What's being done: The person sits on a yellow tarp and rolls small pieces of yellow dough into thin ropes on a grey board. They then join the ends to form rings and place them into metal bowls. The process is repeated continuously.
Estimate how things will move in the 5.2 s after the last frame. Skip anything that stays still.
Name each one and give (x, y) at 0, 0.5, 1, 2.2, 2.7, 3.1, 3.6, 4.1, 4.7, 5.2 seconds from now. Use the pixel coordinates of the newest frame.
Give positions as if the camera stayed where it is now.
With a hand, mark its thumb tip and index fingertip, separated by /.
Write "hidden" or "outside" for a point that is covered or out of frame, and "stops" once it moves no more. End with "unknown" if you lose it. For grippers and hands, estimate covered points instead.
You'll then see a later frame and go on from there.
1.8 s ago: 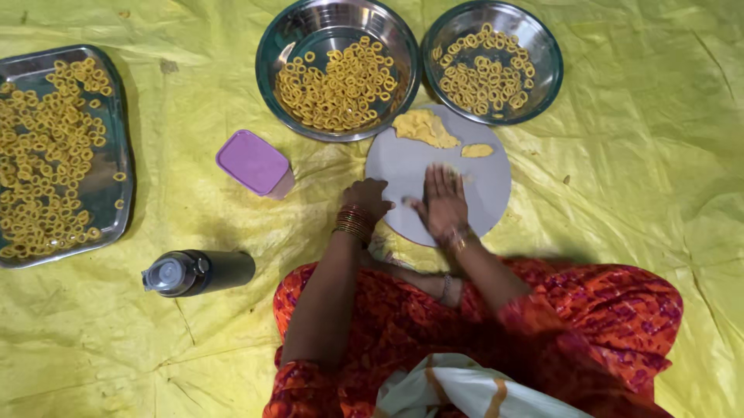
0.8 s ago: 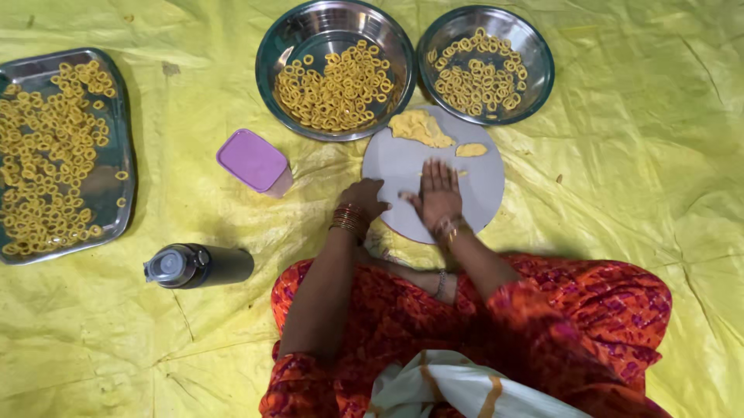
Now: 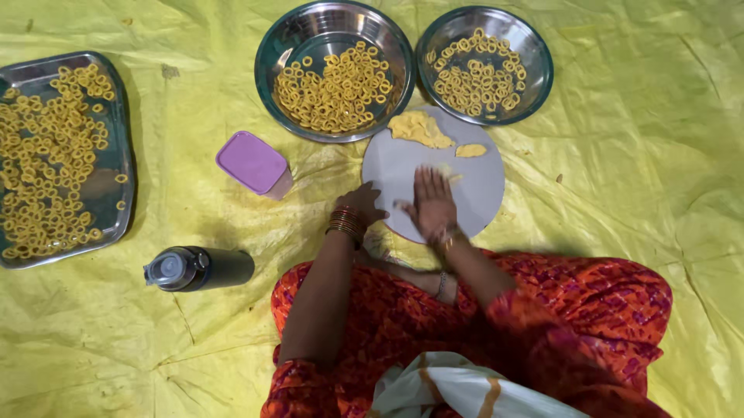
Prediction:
thin yellow dough rope: (453, 178) (447, 183) (419, 192) (422, 166) (422, 169) (427, 170) (426, 167) (433, 167) (432, 175) (413, 183)
left hand: (387, 215)/(379, 189) (384, 208)/(380, 185) (394, 199)/(394, 182) (389, 191)/(383, 174) stops
right hand: (399, 202)/(421, 168) (390, 207)/(412, 172) (426, 196)/(423, 191) (407, 182)/(436, 147) (411, 182)/(440, 151) (418, 190)/(449, 161) (420, 188)/(453, 159) (428, 186)/(456, 161) (425, 208)/(453, 177) (417, 188)/(419, 177)

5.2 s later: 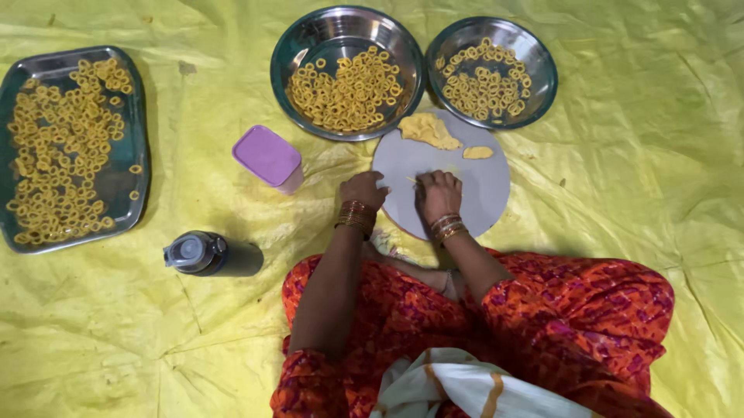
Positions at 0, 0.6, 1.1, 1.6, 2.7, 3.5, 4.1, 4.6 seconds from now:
thin yellow dough rope: (415, 181) (413, 188) (410, 191) (411, 192) (417, 197) (430, 169) (429, 187) (428, 193)
right hand: (418, 186)/(421, 176) (411, 215)/(430, 185) (401, 220)/(428, 189) (400, 224)/(426, 194) (408, 236)/(432, 198) (424, 190)/(455, 164) (423, 218)/(453, 188) (429, 222)/(456, 194)

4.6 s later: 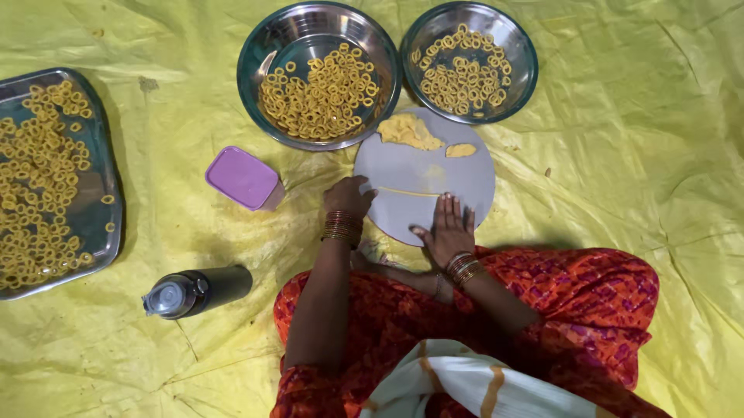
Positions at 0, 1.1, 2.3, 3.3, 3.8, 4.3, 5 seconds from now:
thin yellow dough rope: (416, 194) (412, 188) (417, 180) (410, 179) (411, 176) (410, 178) (416, 190)
right hand: (419, 223)/(444, 193) (413, 216)/(437, 183) (393, 194)/(413, 162) (381, 188)/(405, 155) (381, 185)/(404, 152) (379, 187)/(399, 153) (373, 212)/(379, 178)

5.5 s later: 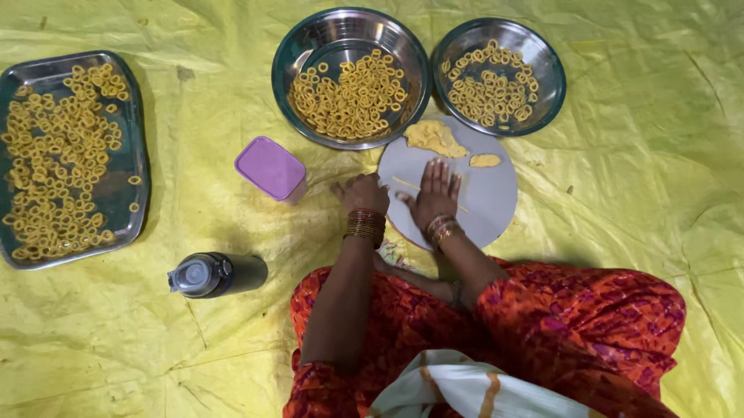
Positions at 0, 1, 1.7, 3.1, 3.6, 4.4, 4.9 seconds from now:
thin yellow dough rope: (428, 193) (426, 178) (422, 187) (442, 205) (437, 192) (438, 205) (431, 200)
left hand: (386, 188)/(377, 180) (387, 190)/(373, 180) (383, 195)/(384, 182) (425, 196)/(430, 192) (422, 196)/(427, 186) (424, 201)/(424, 186) (423, 206)/(422, 189)
right hand: (400, 194)/(432, 162) (414, 187)/(448, 160) (411, 210)/(443, 180) (448, 219)/(444, 208) (442, 203)/(440, 194) stops

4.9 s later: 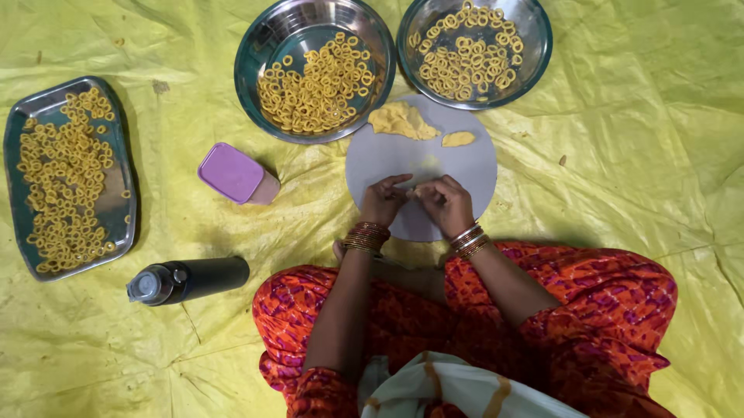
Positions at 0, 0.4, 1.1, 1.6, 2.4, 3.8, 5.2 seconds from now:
thin yellow dough rope: (415, 190) (428, 181) (423, 193) (424, 194) (413, 190) (413, 186) (410, 192)
right hand: (421, 193)/(420, 188) (435, 187)/(430, 168) (431, 192)/(420, 187) (436, 193)/(429, 188) (422, 190)/(420, 185) (421, 196)/(421, 187) (425, 195)/(417, 191)

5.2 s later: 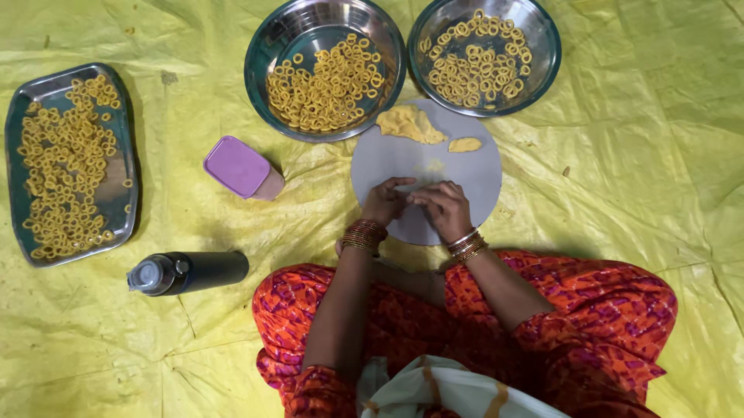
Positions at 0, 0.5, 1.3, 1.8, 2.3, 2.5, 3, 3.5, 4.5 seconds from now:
thin yellow dough rope: (410, 195) (427, 182) (435, 179) (436, 187) (435, 204) (432, 200) (425, 196) stops
left hand: (412, 198)/(413, 183) (407, 194)/(403, 174) (406, 190)/(401, 175) (412, 188)/(412, 178) (431, 207)/(432, 199) (425, 203)/(425, 192) (419, 195)/(422, 186) stops
right hand: (425, 198)/(417, 194) (434, 189)/(426, 176) (447, 174)/(443, 177) (451, 194)/(448, 185) (447, 203)/(441, 198) (447, 201)/(440, 194) (437, 207)/(435, 200) (436, 198)/(428, 198) (433, 202)/(427, 197)

